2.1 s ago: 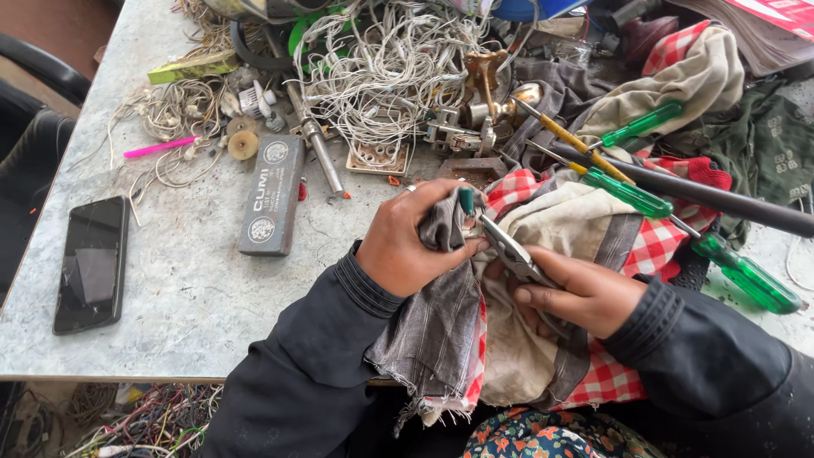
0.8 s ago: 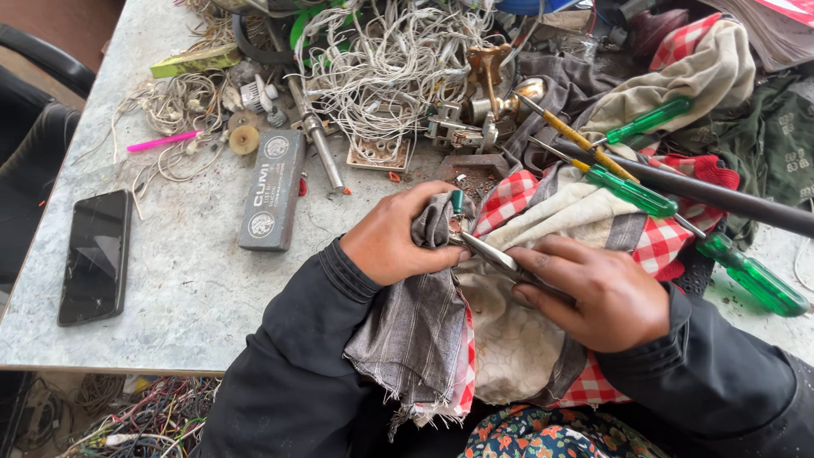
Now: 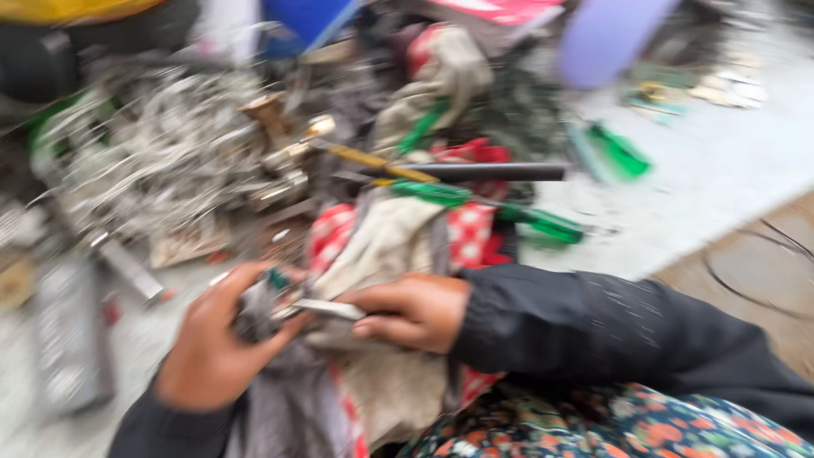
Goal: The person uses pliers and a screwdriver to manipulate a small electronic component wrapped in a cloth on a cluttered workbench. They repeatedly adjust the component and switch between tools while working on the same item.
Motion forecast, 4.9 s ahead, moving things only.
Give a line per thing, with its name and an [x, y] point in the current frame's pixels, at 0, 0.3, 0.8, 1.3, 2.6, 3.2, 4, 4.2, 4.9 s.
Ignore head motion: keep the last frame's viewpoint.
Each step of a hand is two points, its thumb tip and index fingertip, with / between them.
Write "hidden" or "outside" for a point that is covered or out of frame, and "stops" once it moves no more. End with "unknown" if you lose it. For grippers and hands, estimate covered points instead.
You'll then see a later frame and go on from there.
metal long-nose pliers: [337, 309] [318, 303] [286, 246] [257, 240] [256, 240] [294, 247] [297, 245] [293, 242] [353, 219]
small electronic component with green capacitor and copper coil: [279, 293] [256, 292] [228, 217] [177, 212] [167, 211] [199, 211] [204, 216] [209, 216] [278, 187]
grey, beige and red-checked patchwork cloth: [356, 350] [356, 335] [311, 311] [267, 295] [283, 295] [300, 296] [307, 291] [306, 293] [393, 294]
left hand: [304, 321]/[277, 262] [276, 316]/[263, 270] [157, 234]/[189, 216] [119, 194]/[134, 163] [133, 179]/[190, 170] [151, 178]/[199, 176] [151, 170]/[219, 180] [164, 173]/[231, 178] [211, 176]/[227, 141]
right hand: [359, 332]/[331, 306] [340, 319]/[313, 323] [309, 272]/[282, 249] [255, 265]/[219, 229] [296, 278]/[254, 231] [297, 271]/[297, 242] [309, 272]/[308, 248] [316, 273]/[312, 247] [383, 243]/[378, 216]

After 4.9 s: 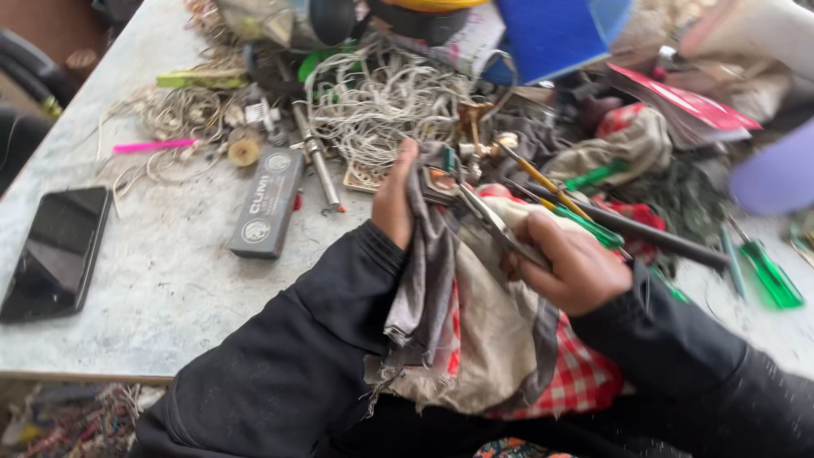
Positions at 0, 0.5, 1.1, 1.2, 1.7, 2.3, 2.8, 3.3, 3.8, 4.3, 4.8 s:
metal long-nose pliers: [499, 229] [493, 255] [484, 257] [486, 255] [482, 256] [481, 260] [481, 263] [408, 266] [405, 263] [401, 260] [406, 267]
small electronic component with green capacitor and copper coil: [441, 178] [442, 203] [432, 196] [430, 196] [428, 199] [427, 200] [430, 211] [354, 214] hidden hidden hidden
grey, beige and red-checked patchwork cloth: [490, 312] [480, 326] [474, 324] [473, 324] [473, 324] [470, 323] [466, 325] [399, 314] [445, 238] [442, 235] [439, 243]
left hand: [405, 146]/[421, 128] [425, 169]/[449, 183] [417, 160]/[442, 180] [414, 161]/[439, 180] [411, 163]/[437, 185] [410, 163]/[435, 190] [416, 176]/[439, 195] [355, 188]/[375, 213] [385, 168]/[397, 201] [377, 176]/[387, 208] [377, 179]/[384, 212]
right hand: [514, 261]/[521, 236] [513, 291]/[513, 263] [505, 291]/[506, 265] [506, 291]/[508, 261] [504, 291]/[506, 262] [499, 292]/[503, 264] [501, 296]/[499, 268] [443, 291]/[435, 276] [410, 292]/[410, 256] [407, 286]/[413, 260] [404, 293]/[398, 281]

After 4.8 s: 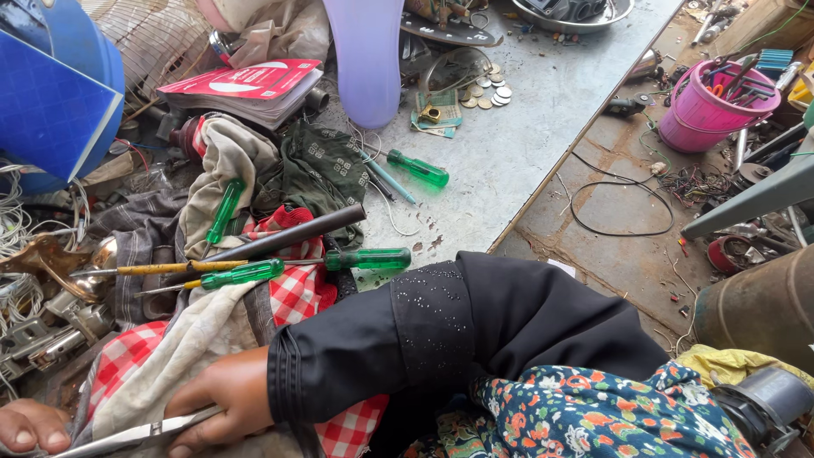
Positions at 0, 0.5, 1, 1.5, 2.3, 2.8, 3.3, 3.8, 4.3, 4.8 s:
metal long-nose pliers: [153, 430] [173, 419] [241, 376] [229, 366] [214, 374] [208, 374] [219, 372] [210, 363] [213, 335] [252, 311]
small electronic component with green capacitor and copper coil: hidden [35, 457] [96, 410] [91, 396] [86, 397] [85, 384] [43, 383] [67, 383] [180, 349] [109, 357]
grey, beige and red-checked patchwork cloth: [184, 356] outside outside [235, 443] [241, 437] [244, 436] [232, 431] [235, 430] [270, 424] [246, 420]
left hand: [3, 394]/[77, 399] outside/[75, 437] [30, 368]/[104, 377] outside/[73, 362] outside/[82, 359] outside/[71, 359] outside/[24, 356] outside/[66, 360] [157, 372]/[179, 344] [55, 380]/[97, 363]
right hand: outside/[164, 446] [228, 443]/[265, 435] [268, 398]/[287, 407] [261, 394]/[238, 396] [249, 403]/[221, 403] [237, 400]/[213, 405] [251, 399]/[243, 401] [237, 394]/[196, 367] [215, 373]/[189, 350] [224, 330]/[208, 317]

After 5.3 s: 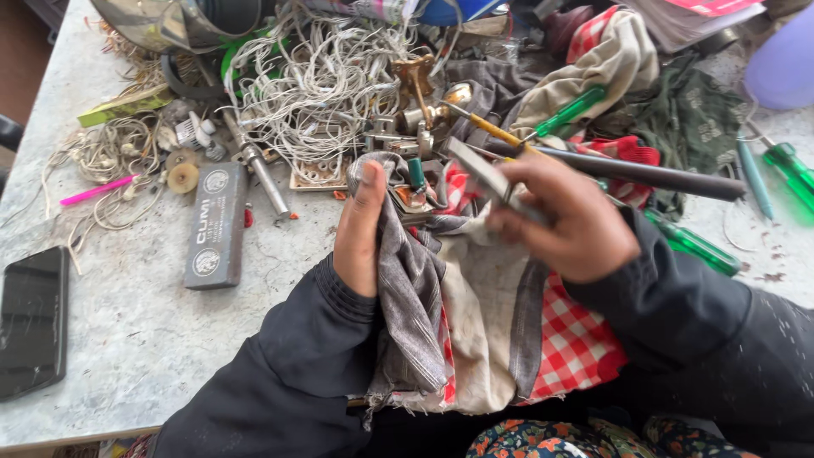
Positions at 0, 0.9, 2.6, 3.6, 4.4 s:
metal long-nose pliers: [492, 182] [457, 230] [378, 240] [442, 241] [442, 238]
small electronic component with green capacitor and copper coil: [413, 191] [387, 188] hidden [367, 186] [379, 195]
grey, beige and red-checked patchwork cloth: [471, 299] [462, 301] [433, 216] [450, 298] [456, 298]
left hand: [366, 167]/[410, 178] [341, 158]/[389, 171] [354, 157]/[370, 159] [341, 195]/[335, 160] [355, 176]/[376, 180]
right hand: [499, 220]/[489, 184] [478, 263]/[481, 235] [396, 275]/[403, 245] [472, 270]/[456, 229] [476, 269]/[462, 234]

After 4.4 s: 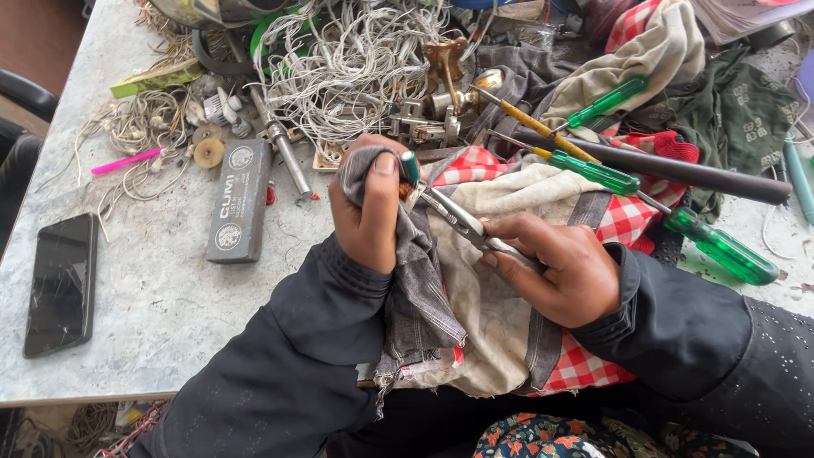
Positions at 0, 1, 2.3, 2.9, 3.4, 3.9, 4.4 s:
metal long-nose pliers: [468, 229] [478, 222] [475, 226] [472, 239] [475, 236] [477, 243] [479, 243]
small electronic component with green capacitor and copper coil: [408, 181] [413, 176] [406, 173] [416, 192] [426, 196] [430, 209] [423, 222]
left hand: [385, 160]/[406, 165] [383, 156]/[405, 166] [370, 139]/[419, 170] [400, 161]/[420, 174] [407, 178]/[425, 184] [410, 188]/[428, 193] [394, 176]/[432, 198]
right hand: [502, 262]/[489, 225] [508, 256]/[496, 220] [504, 255]/[493, 225] [492, 273]/[486, 237] [498, 269]/[488, 233] [487, 266]/[477, 251] [496, 269]/[497, 246]

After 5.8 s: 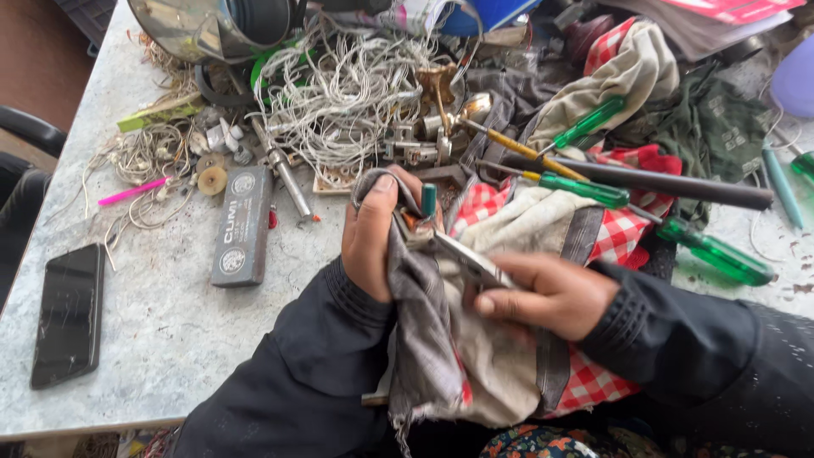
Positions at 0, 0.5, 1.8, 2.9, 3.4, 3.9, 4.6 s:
metal long-nose pliers: [476, 265] [474, 242] [470, 235] [465, 245] [470, 258] [471, 256] [472, 247]
small electronic component with green capacitor and copper coil: [421, 216] [412, 201] [404, 191] [409, 194] [411, 197] [412, 199] [419, 191]
left hand: [383, 181]/[419, 206] [372, 174]/[404, 182] [352, 157]/[402, 175] [352, 162]/[408, 177] [363, 178]/[400, 174] [373, 184]/[402, 179] [403, 185]/[405, 183]
right hand: [483, 305]/[469, 295] [484, 280]/[483, 240] [495, 266]/[487, 229] [491, 273]/[482, 241] [490, 278]/[473, 255] [494, 281]/[476, 254] [496, 273]/[483, 244]

